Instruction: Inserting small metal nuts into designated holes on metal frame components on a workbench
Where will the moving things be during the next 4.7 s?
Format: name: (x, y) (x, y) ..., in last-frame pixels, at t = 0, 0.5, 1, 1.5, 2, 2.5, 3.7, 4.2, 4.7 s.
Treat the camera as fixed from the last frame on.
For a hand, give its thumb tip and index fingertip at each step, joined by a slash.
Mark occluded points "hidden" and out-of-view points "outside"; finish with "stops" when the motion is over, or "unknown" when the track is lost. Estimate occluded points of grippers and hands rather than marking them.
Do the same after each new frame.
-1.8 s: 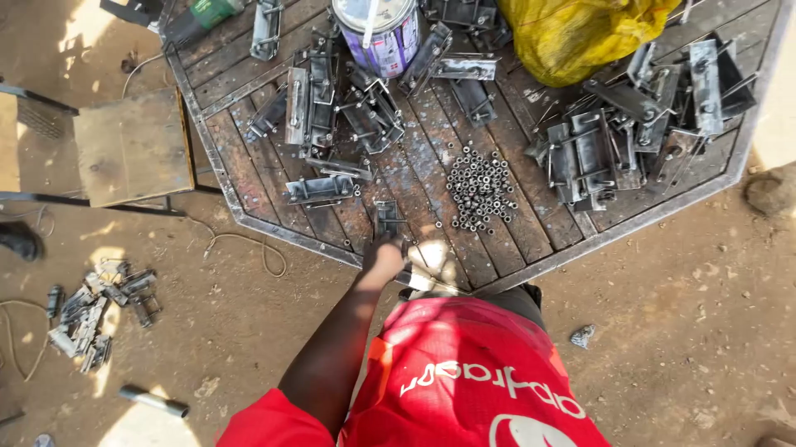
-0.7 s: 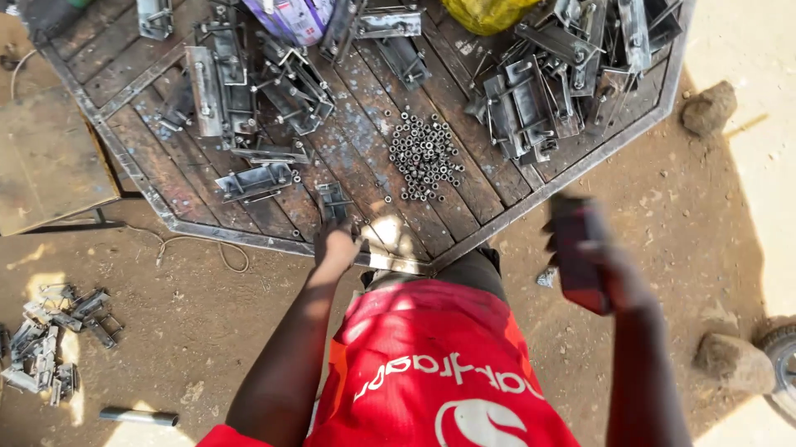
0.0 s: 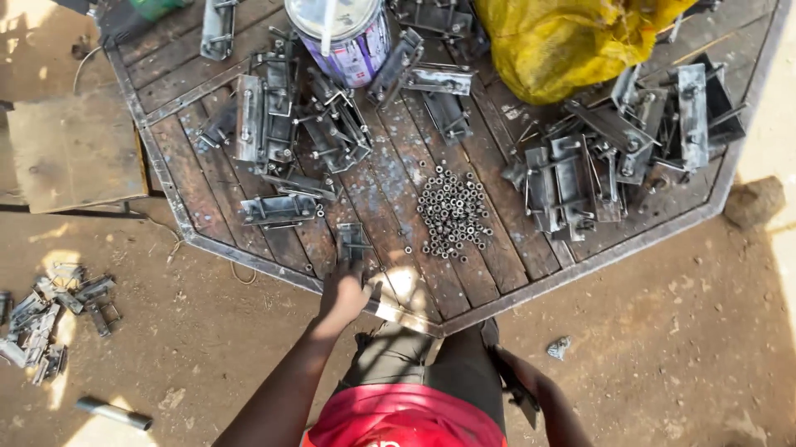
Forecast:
steel bracket with bolts: (351, 251) (345, 254) (345, 254) (345, 254) (345, 254) (346, 253) (352, 251) (410, 256) (390, 226)
left hand: (369, 284)/(362, 263) (326, 257)/(318, 259) (317, 256)/(310, 259) (322, 261)/(319, 266) (332, 260)/(325, 264) (367, 253)/(317, 252) (366, 227)/(364, 224) (401, 212)/(390, 205) (360, 261)/(361, 247)
right hand: (497, 348)/(488, 368) (498, 362)/(496, 363) (502, 353)/(505, 371) (505, 360)/(495, 349) (504, 353)/(496, 346) (522, 368)/(514, 370) (393, 274)/(386, 236) (439, 273)/(418, 243) (461, 222)/(449, 224)

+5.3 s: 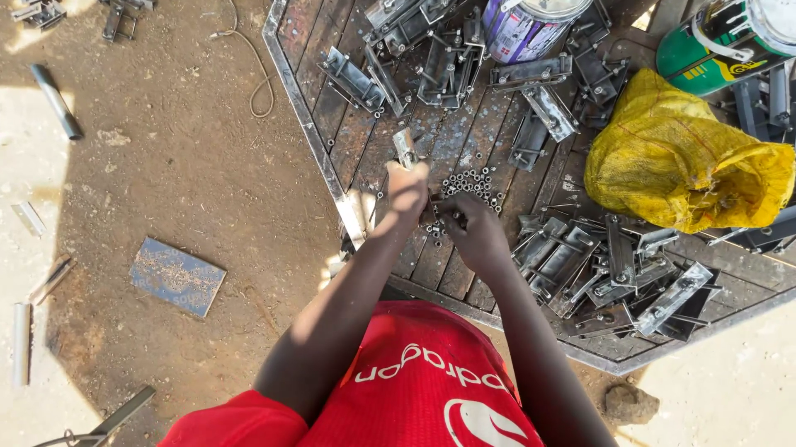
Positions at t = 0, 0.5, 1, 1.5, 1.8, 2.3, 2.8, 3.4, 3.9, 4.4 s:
steel bracket with bolts: (412, 171) (412, 171) (415, 172) (416, 174) (414, 175) (463, 215) (586, 311) (665, 302) stops
left hand: (423, 164)/(411, 169) (427, 164)/(410, 167) (438, 165)/(411, 172) (441, 173)/(417, 178) (434, 176)/(417, 183) (484, 213)/(455, 200) (601, 325)/(597, 300) (468, 243)/(464, 248) (380, 199)/(373, 200) (405, 192)/(403, 198)
right hand: (448, 212)/(447, 209) (446, 223)/(442, 203) (453, 210)/(452, 211) (452, 209)/(452, 213) (466, 217)/(462, 212) (471, 235)/(468, 231) (575, 318)/(582, 316) (563, 254)/(564, 257) (458, 211)/(462, 199) (469, 216)/(467, 206)

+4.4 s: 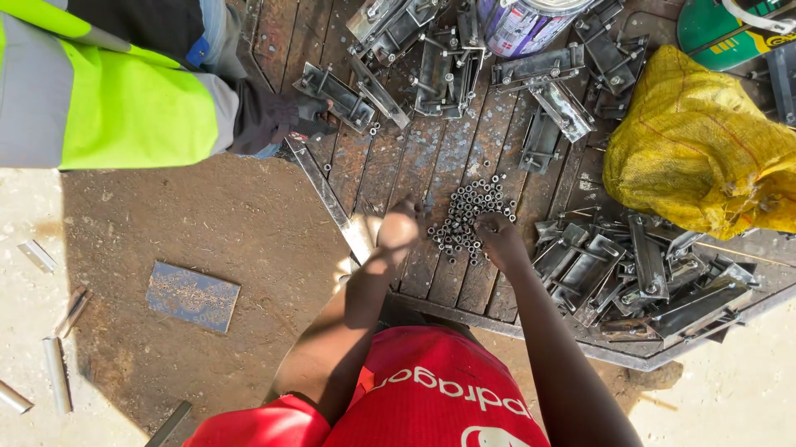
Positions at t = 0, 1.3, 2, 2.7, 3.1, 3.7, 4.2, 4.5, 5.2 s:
steel bracket with bolts: (461, 82) (456, 83) (470, 120) (464, 203) (451, 197) (456, 205) (454, 206) (455, 202) (462, 204)
steel bracket with bolts: hidden (462, 37) (466, 62) (462, 78) stops
left hand: (411, 210)/(409, 214) (446, 83)/(410, 78) (470, 114)/(461, 106) (464, 170)/(470, 184) (463, 173)/(454, 185) (469, 176)/(454, 186) (471, 181)/(458, 191) (466, 184)/(456, 192) (470, 179)/(463, 188)
right hand: (482, 232)/(478, 219) (467, 195)/(461, 188) (487, 129)/(482, 110) (474, 210)/(475, 203) (494, 216)/(484, 207) (497, 209)/(501, 204) (497, 219)/(494, 207) (499, 220)/(496, 212) (511, 207)/(516, 199)

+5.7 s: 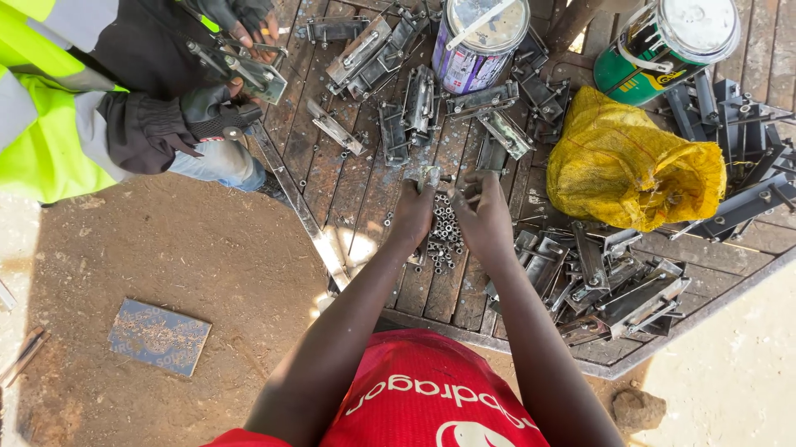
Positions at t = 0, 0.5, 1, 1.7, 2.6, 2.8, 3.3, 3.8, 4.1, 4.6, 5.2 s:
right hand: (456, 199)/(462, 185) (462, 213)/(465, 201) (462, 212)/(465, 206) (437, 251)/(445, 240) (445, 254)/(442, 242) (446, 252)/(448, 252) (447, 251)/(446, 248) (443, 255)/(447, 246) (443, 247)/(447, 248) (440, 257)/(445, 248) (446, 255)/(447, 248)

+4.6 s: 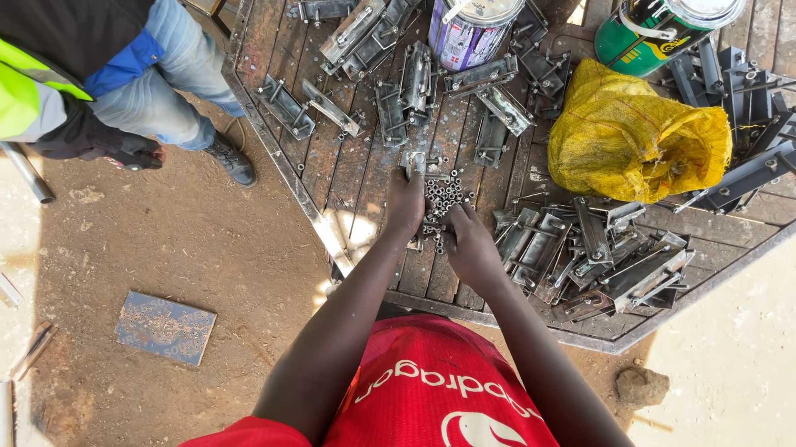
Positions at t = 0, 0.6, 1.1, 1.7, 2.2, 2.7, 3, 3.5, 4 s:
steel bracket with bolts: (415, 192) (416, 195) (413, 194) (408, 197) (410, 196) (412, 199) (403, 203) (397, 194) (410, 170)
left hand: (420, 163)/(417, 181) (418, 168)/(416, 182) (417, 167)/(415, 180) (409, 166)/(407, 180) (414, 168)/(414, 184) (426, 171)/(420, 186) (417, 175)/(414, 194) (420, 170)/(416, 193) (432, 145)/(427, 170)
right hand: (439, 235)/(444, 226) (445, 233)/(445, 226) (435, 227)/(448, 220) (442, 235)/(445, 217) (453, 228)/(448, 239) (439, 251)/(437, 244) (459, 221)/(457, 225) (460, 193)/(441, 204) (452, 178)/(461, 173)

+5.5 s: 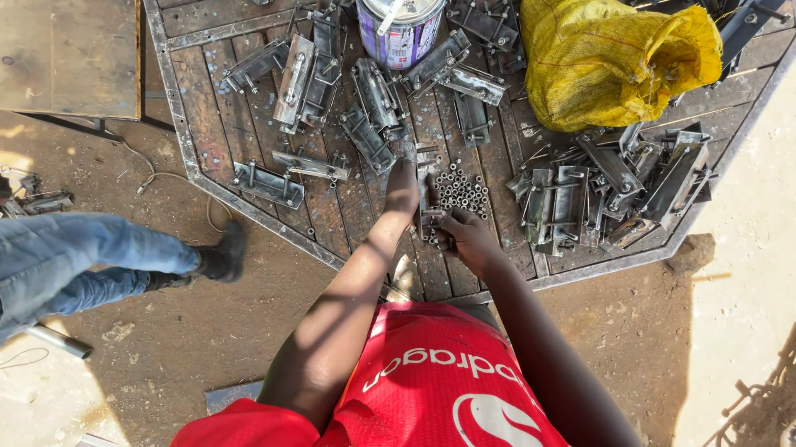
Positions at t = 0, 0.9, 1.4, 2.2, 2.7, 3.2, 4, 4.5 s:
steel bracket with bolts: (420, 192) (421, 189) (410, 195) (526, 196) (622, 156) (665, 129) stops
steel bracket with bolts: (368, 142) (368, 142) (368, 142) (368, 142) (368, 142) (368, 142) (395, 167) (402, 119)
steel bracket with bolts: (378, 97) (378, 97) (378, 97) (378, 97) (378, 97) (378, 97) (385, 114) (407, 95)
left hand: (411, 182)/(413, 172) (413, 180)/(415, 158) (423, 172)/(414, 185) (527, 175)/(507, 181) (433, 176)/(432, 191) (374, 155)/(363, 159) (390, 177)/(392, 178) (386, 118)/(382, 132)
right hand: (440, 216)/(437, 222) (442, 220)/(443, 211) (460, 226)/(459, 226) (515, 221)/(525, 226) (618, 150)/(618, 154) (452, 203)/(453, 194) (416, 163)/(425, 168) (437, 139)/(425, 139)

